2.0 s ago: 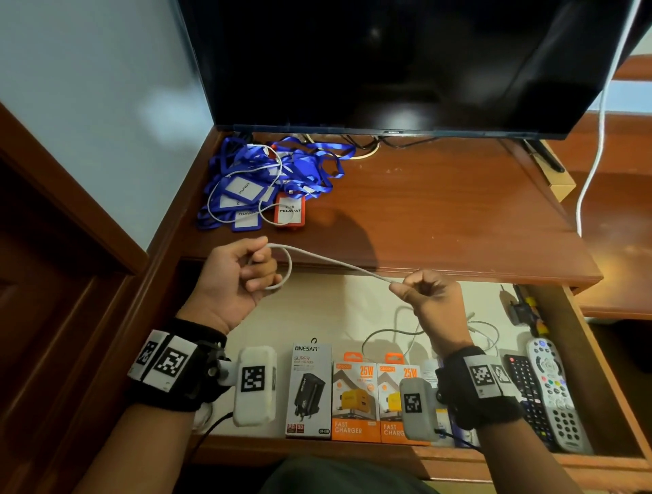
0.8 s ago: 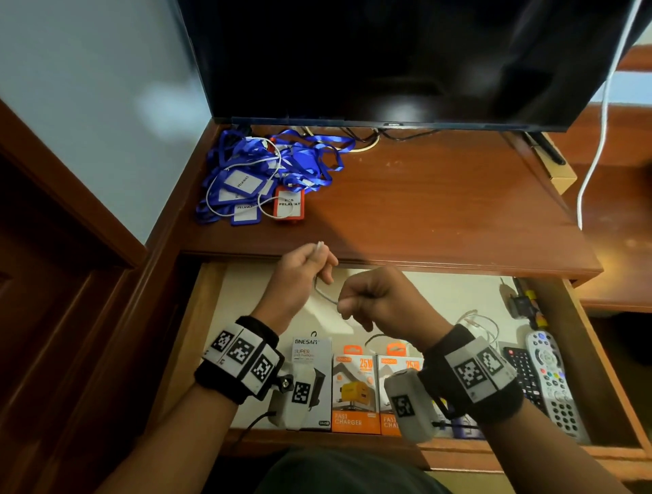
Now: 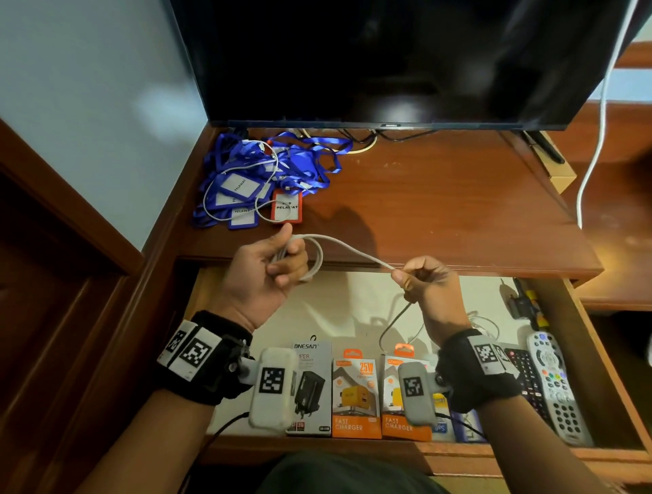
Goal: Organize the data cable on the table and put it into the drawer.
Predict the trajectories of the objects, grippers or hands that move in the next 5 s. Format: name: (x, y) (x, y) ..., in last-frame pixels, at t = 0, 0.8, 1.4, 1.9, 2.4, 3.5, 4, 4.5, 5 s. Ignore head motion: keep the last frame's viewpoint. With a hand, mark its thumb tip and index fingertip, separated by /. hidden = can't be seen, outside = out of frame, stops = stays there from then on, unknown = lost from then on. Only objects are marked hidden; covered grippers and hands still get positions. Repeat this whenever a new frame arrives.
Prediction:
white USB data cable: (321, 244) (331, 208) (322, 183) (324, 160) (339, 212) (346, 257) (323, 234) (300, 199) (340, 223)
left hand: (288, 227)/(291, 251) (296, 191)/(313, 212) (259, 166)/(272, 185) (264, 150)/(286, 185) (322, 206)/(334, 232) (335, 230)/(336, 247) (303, 207)/(294, 234) (276, 183)/(286, 199) (343, 216)/(355, 235)
right hand: (393, 274)/(406, 276) (331, 278)/(336, 294) (363, 261)/(384, 264) (338, 250)/(348, 270) (348, 222)/(358, 253) (361, 242)/(358, 263) (365, 256)/(377, 260) (343, 271)/(353, 280) (347, 248)/(357, 268)

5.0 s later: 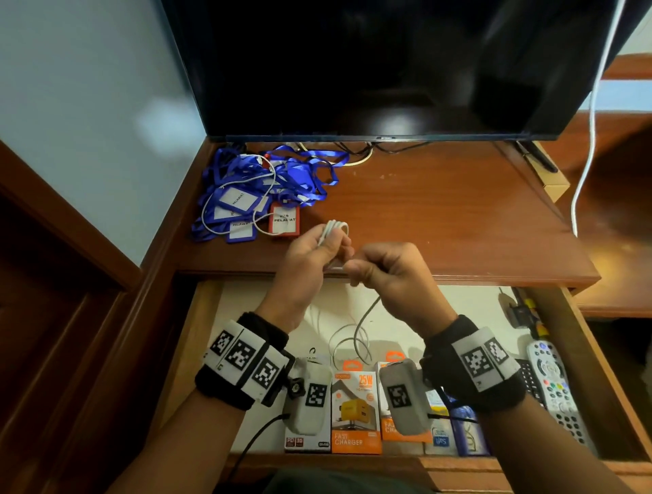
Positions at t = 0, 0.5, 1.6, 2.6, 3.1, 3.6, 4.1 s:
white USB data cable: (335, 238) (355, 266) (342, 259) (343, 290) (307, 241) (323, 256) (353, 274)
left hand: (338, 231)/(350, 249) (343, 242)/(350, 270) (335, 247)/(350, 260) (333, 262)/(334, 289) (288, 224)/(297, 236) (325, 245)/(338, 255) (353, 259)/(362, 278)
right hand: (342, 263)/(352, 283) (371, 238)/(382, 266) (366, 245)/(371, 266) (384, 245)/(396, 266) (375, 281)/(384, 288) (336, 304)/(334, 310) (376, 254)/(368, 269)

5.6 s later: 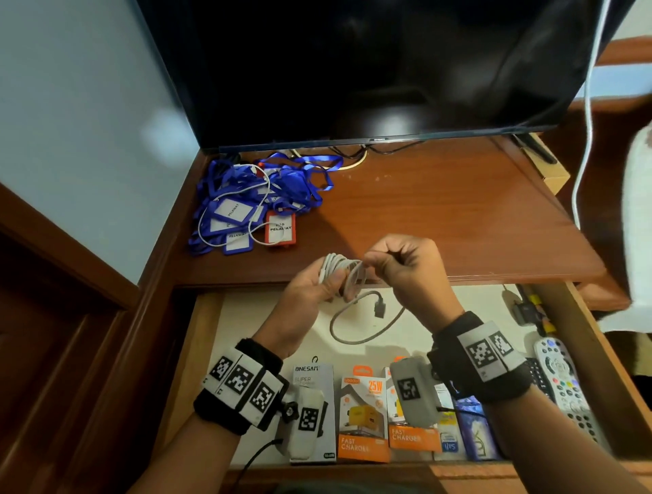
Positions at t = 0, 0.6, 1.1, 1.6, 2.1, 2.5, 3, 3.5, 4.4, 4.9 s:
white USB data cable: (341, 273) (325, 289) (327, 301) (282, 253) (320, 273) (350, 295) (342, 280) (346, 266) (366, 285) (360, 308)
left hand: (343, 267)/(356, 274) (324, 281)/(332, 290) (326, 290)/(327, 305) (263, 243)/(274, 252) (315, 267)/(327, 276) (346, 286)/(359, 293) (324, 269)/(349, 272) (340, 254)/(359, 256) (371, 280)/(368, 262) (359, 311)/(364, 298)
right hand: (365, 254)/(369, 267) (371, 281)/(386, 284) (406, 270)/(425, 276) (365, 306)/(375, 308) (357, 289)/(360, 303) (383, 244)/(384, 264) (372, 280)/(373, 290) (351, 264)/(346, 264) (378, 275)/(380, 287) (362, 297)/(364, 299)

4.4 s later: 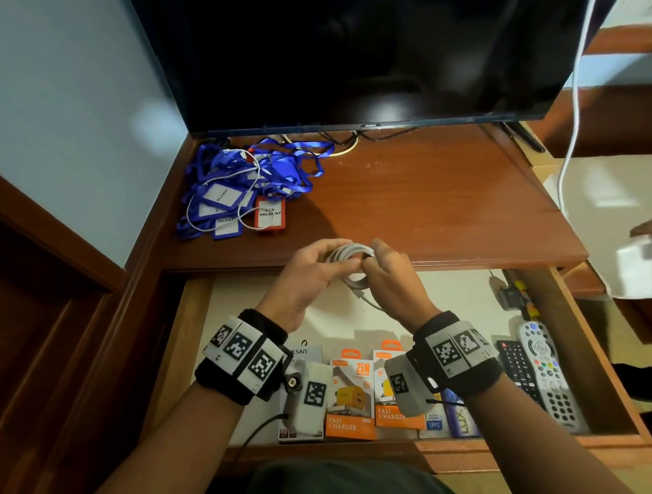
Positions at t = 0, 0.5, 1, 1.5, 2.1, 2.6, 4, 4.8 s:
white USB data cable: (352, 265) (347, 288) (334, 270) (338, 264) (346, 270) (342, 274) (343, 262) (338, 258)
left hand: (357, 259)/(355, 243) (346, 290)/(350, 278) (331, 273)/(329, 259) (337, 265)/(337, 254) (349, 268)/(345, 250) (338, 274)/(342, 272) (336, 265)/(338, 268) (336, 255)/(339, 250)
right hand: (364, 255)/(366, 267) (349, 278)/(351, 279) (365, 266)/(370, 272) (353, 259)/(359, 259) (355, 261)/(349, 270) (361, 267)/(367, 257) (349, 265)/(341, 256) (349, 268)/(337, 264)

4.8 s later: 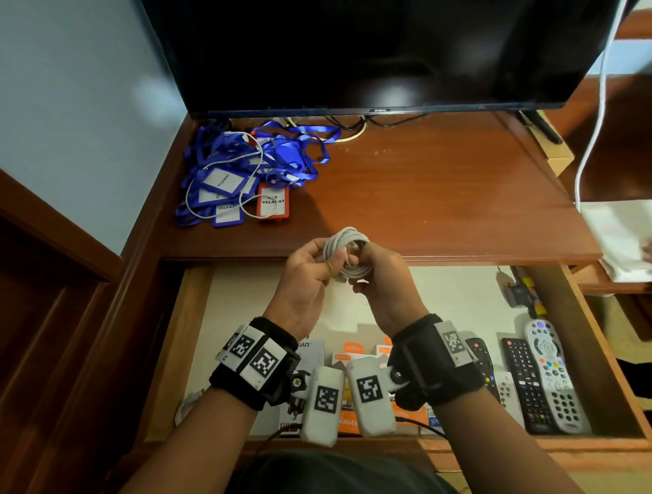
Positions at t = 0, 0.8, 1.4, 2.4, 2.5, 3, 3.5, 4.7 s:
white USB data cable: (346, 253) (343, 261) (362, 260) (386, 236) (388, 235) (389, 247) (377, 243) (349, 279)
left hand: (345, 250)/(348, 245) (352, 268)/(356, 261) (352, 258)/(344, 254) (370, 244)/(367, 235) (370, 244)/(367, 236) (372, 261)/(369, 252) (353, 246)/(352, 234) (346, 259)/(348, 257)
right hand: (357, 264)/(346, 259) (349, 262)/(338, 270) (366, 254)/(352, 257) (389, 226)/(370, 228) (389, 227)/(374, 232) (394, 241)/(380, 243) (388, 233)/(372, 236) (352, 275)/(348, 284)

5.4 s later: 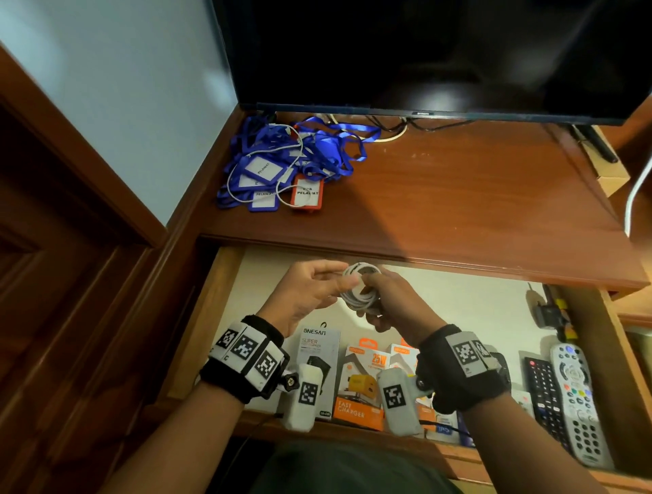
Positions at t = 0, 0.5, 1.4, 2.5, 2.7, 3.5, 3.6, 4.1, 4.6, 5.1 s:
white USB data cable: (361, 285) (350, 291) (325, 294) (317, 282) (307, 278) (249, 279) (242, 290) (227, 326) (221, 334) (210, 334)
left hand: (357, 275)/(353, 266) (348, 289)/(345, 278) (338, 296)/(341, 291) (327, 277)/(323, 259) (317, 272)/(318, 260) (262, 278)/(260, 269) (253, 288)/(253, 280) (232, 314)/(235, 312) (226, 324)/(234, 322) (244, 232)/(249, 219)
right hand: (366, 277)/(352, 284) (361, 281)/(349, 290) (341, 276)/(328, 285) (329, 276)/(319, 285) (321, 273)/(310, 286) (290, 238)/(295, 244) (288, 225)/(294, 226) (286, 213)/(291, 189) (300, 214)/(300, 203) (282, 173)/(295, 187)

